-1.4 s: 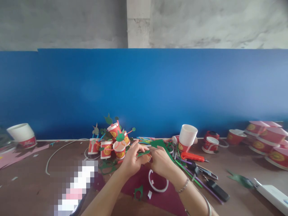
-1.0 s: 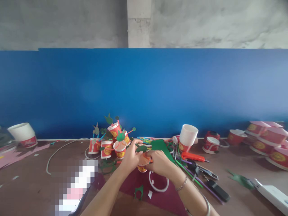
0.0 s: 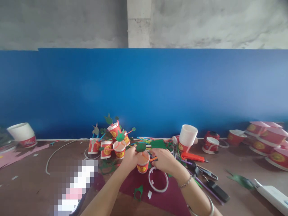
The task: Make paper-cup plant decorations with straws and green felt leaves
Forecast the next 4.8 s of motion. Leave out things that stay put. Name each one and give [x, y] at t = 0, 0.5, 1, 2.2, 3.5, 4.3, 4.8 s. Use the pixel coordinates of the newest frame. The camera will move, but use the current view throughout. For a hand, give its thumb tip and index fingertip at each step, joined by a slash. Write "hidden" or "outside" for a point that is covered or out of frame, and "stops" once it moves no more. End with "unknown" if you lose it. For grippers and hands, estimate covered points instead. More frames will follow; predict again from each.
left hand: [141, 153]/[141, 152] [142, 153]/[143, 150] [141, 153]/[143, 150] [142, 153]/[142, 149] [135, 160]/[136, 162] [131, 159]/[136, 162] [129, 158]/[132, 154]
right hand: [155, 162]/[148, 153] [154, 159]/[151, 162] [154, 160]/[155, 165] [154, 159]/[154, 164] [147, 152]/[147, 154] [146, 153]/[143, 153] [148, 151]/[148, 154]

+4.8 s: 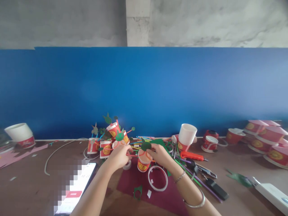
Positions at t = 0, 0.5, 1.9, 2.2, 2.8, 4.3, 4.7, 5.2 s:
red paper cup with orange straws and a green felt leaf: [144, 161] [145, 162] [145, 161] [145, 162] [143, 161] [137, 158] stops
left hand: [129, 158]/[132, 153] [131, 160]/[132, 158] [142, 160]/[143, 157] [147, 163]/[144, 157] [145, 162]/[143, 157] [135, 161]/[132, 151] [149, 169]/[152, 154] [148, 168]/[152, 170]
right hand: [148, 150]/[147, 153] [150, 149]/[146, 145] [145, 155]/[142, 155] [145, 154]/[147, 158] [146, 152]/[145, 154] [158, 155]/[156, 157] [157, 166]/[154, 171] unknown

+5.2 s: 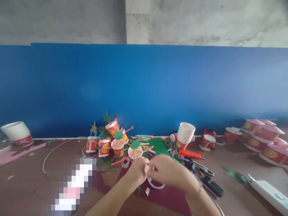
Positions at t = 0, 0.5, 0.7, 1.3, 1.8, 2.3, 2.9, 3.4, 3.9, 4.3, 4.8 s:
red paper cup with orange straws and a green felt leaf: [135, 155] [135, 155] [135, 155] [135, 155] [135, 155] [129, 154] stops
thin white tape ring: [156, 178] [156, 178] [156, 178] [153, 163] [152, 166] [153, 163] [149, 162] stops
left hand: [147, 167]/[150, 168] [151, 166]/[154, 167] [146, 162]/[149, 163] [144, 166]/[146, 169] [145, 165]/[147, 168] [138, 162]/[138, 168] [140, 158]/[140, 169] [146, 165]/[150, 159] [147, 166]/[148, 167] [146, 166]/[147, 167] [147, 166]/[147, 170]

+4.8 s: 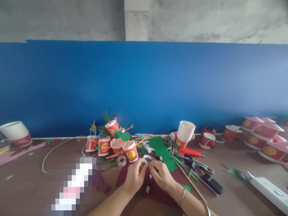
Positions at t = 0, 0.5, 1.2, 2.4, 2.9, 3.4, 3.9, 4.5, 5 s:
left hand: [147, 165]/[147, 168] [147, 168]/[147, 170] [137, 158]/[145, 163] [152, 176]/[145, 153] [143, 160]/[145, 163] [142, 160]/[143, 163] [144, 161]/[143, 166] stops
right hand: [150, 165]/[153, 174] [149, 166]/[156, 175] [148, 162]/[149, 165] [149, 164]/[152, 165] [149, 163]/[154, 162] [146, 165]/[149, 170] [145, 164]/[149, 170] [144, 166]/[148, 170] [146, 164]/[149, 170]

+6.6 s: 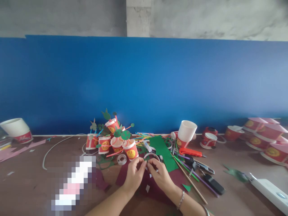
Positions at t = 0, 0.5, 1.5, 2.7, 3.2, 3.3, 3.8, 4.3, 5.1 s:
red paper cup with orange straws and a green felt leaf: [130, 150] [130, 150] [130, 150] [137, 165] [145, 183] [145, 183] [144, 184] [147, 189] [148, 191]
left hand: [147, 162]/[146, 167] [147, 162]/[147, 167] [143, 160]/[143, 161] [132, 161]/[137, 151] [141, 183]/[150, 176] [142, 183]/[150, 176] [139, 179]/[148, 174] [142, 180]/[151, 179] [148, 187]/[157, 183]
right hand: [147, 164]/[147, 170] [147, 163]/[147, 169] [149, 169]/[151, 174] [158, 157]/[159, 160] [157, 151]/[160, 154] [157, 151]/[160, 154] [154, 156]/[157, 159] [153, 155]/[155, 158] [154, 152]/[157, 156]

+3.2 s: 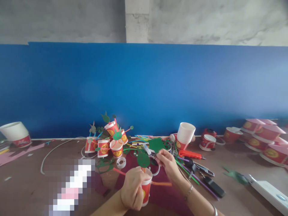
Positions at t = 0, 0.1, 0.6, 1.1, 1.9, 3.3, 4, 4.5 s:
red paper cup with orange straws and a green felt leaf: [144, 187] [144, 187] [144, 187] [146, 192] [147, 194] [149, 192] [135, 163] [134, 159]
thin white tape ring: [152, 166] [152, 166] [152, 166] [152, 166] [152, 166] [152, 166] [151, 165] [157, 162]
left hand: [140, 187]/[149, 179] [141, 187]/[149, 179] [138, 183]/[147, 177] [141, 183]/[150, 182] [147, 190]/[156, 186] [148, 191]/[160, 188] [131, 159]/[137, 153] [136, 161]/[136, 151]
right hand: [157, 154]/[159, 157] [157, 154]/[159, 157] [154, 158]/[156, 162] [152, 157]/[155, 161] [153, 155]/[156, 159] [154, 158]/[156, 151] [152, 157]/[151, 157] [155, 171]/[153, 171]

